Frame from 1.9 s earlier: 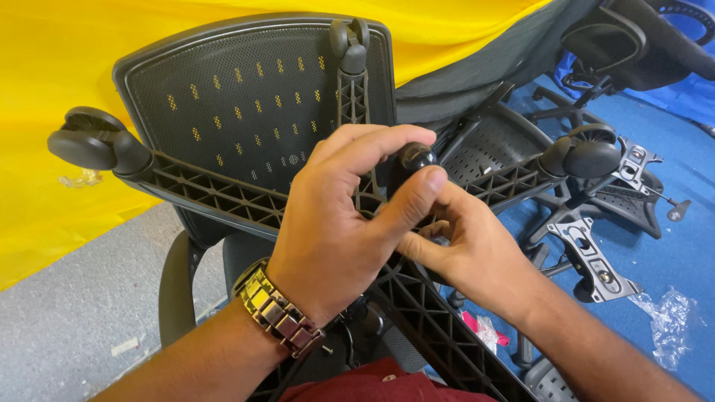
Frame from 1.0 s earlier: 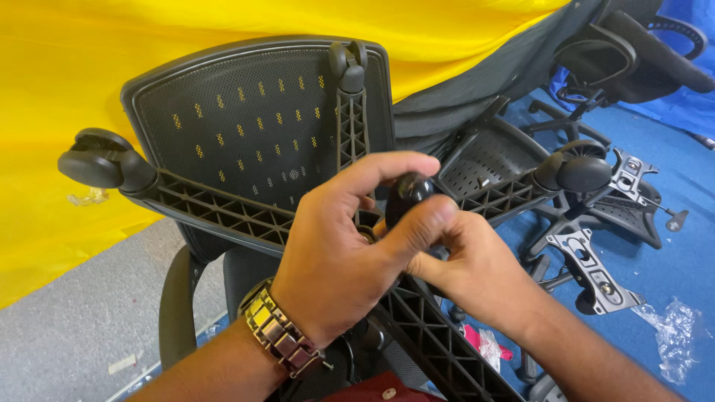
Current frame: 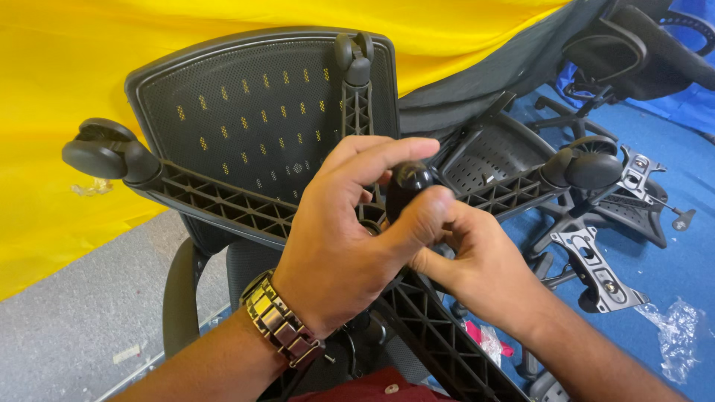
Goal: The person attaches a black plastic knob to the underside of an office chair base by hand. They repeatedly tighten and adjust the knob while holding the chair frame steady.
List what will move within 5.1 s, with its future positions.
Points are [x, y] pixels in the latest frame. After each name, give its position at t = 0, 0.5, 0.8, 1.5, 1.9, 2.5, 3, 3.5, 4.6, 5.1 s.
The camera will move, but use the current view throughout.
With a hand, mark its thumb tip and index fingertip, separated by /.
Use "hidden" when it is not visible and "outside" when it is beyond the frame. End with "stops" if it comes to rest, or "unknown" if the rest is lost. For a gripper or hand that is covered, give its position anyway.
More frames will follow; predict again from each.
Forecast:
glossy black knob-like tool handle: [408, 188] [405, 194] [408, 191] [410, 195] [411, 176] [415, 189] [425, 180] [414, 175] [410, 181] [407, 175]
left hand: [448, 200]/[432, 146] [449, 205]/[430, 150] [436, 203]/[430, 160] [456, 210]/[431, 147] [419, 199]/[422, 152] [452, 203]/[435, 143] [458, 203]/[433, 139] [425, 192]/[429, 150] [441, 204]/[423, 154] [436, 196]/[423, 141]
right hand: [402, 253]/[396, 227] [403, 254]/[398, 211] [400, 254]/[386, 228] [402, 256]/[396, 213] [400, 249]/[390, 228] [406, 252]/[399, 205] [405, 247]/[409, 220] [400, 245]/[393, 227] [397, 245]/[393, 231] [397, 243]/[389, 218]

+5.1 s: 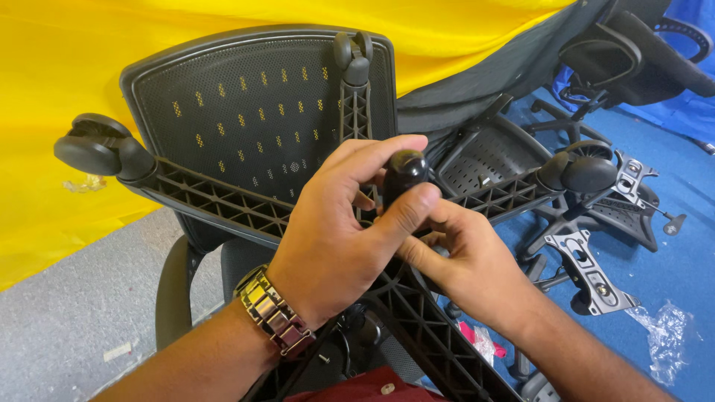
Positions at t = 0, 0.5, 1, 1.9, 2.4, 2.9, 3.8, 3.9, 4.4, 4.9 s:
glossy black knob-like tool handle: [404, 176] [408, 177] [403, 172] [399, 185] [406, 180] [390, 189] [406, 171] [398, 176] [408, 170] [407, 169]
left hand: [433, 198]/[421, 142] [418, 207]/[416, 161] [415, 191]/[417, 154] [434, 200]/[425, 166] [434, 197]/[424, 151] [436, 198]/[420, 159] [422, 185]/[417, 153] [436, 193]/[416, 151] [431, 192]/[415, 151] [419, 186]/[416, 146]
right hand: [393, 244]/[386, 219] [399, 244]/[388, 220] [389, 239]/[383, 220] [392, 247]/[390, 206] [391, 244]/[385, 217] [390, 250]/[391, 218] [397, 244]/[389, 233] [397, 245]/[391, 229] [396, 244]/[388, 224] [394, 240]/[384, 222]

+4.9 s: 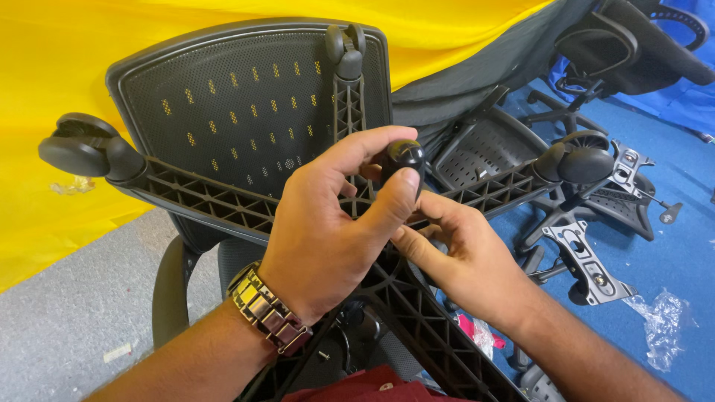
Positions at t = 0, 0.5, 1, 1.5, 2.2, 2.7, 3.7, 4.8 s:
glossy black knob-like tool handle: [402, 163] [412, 169] [396, 179] [412, 180] [397, 179] [385, 179] [370, 204] [403, 175]
left hand: [415, 180]/[411, 139] [431, 190]/[421, 145] [433, 195]/[412, 143] [438, 203]/[423, 157] [428, 197]/[419, 152] [432, 188]/[405, 145] [445, 198]/[417, 130] [412, 169]/[395, 136]
right hand: [391, 235]/[380, 217] [390, 240]/[383, 212] [385, 246]/[386, 198] [391, 239]/[390, 191] [383, 246]/[384, 190] [381, 245]/[379, 201] [379, 259]/[384, 224] [412, 221]/[408, 211]

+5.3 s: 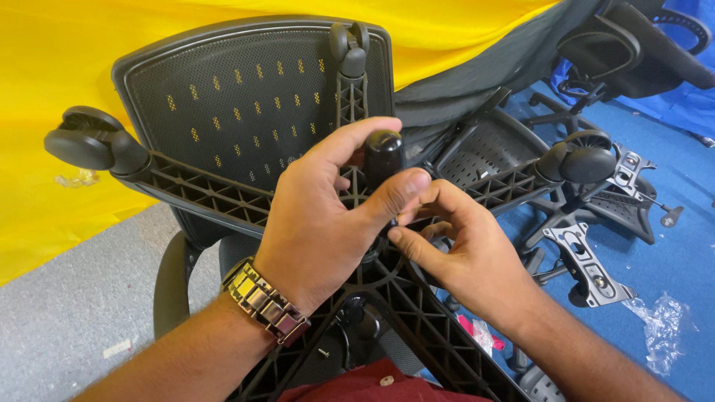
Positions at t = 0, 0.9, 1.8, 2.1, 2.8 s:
glossy black knob-like tool handle: [384, 162] [416, 169] [409, 176] [415, 166] [405, 167]
left hand: [422, 183]/[398, 131] [435, 197]/[426, 129] [439, 192]/[433, 152] [422, 179]/[430, 144] [435, 187]/[423, 128]
right hand: [391, 237]/[397, 215] [397, 238]/[391, 210] [391, 242]/[390, 186] [395, 232]/[383, 215] [393, 239]/[390, 217]

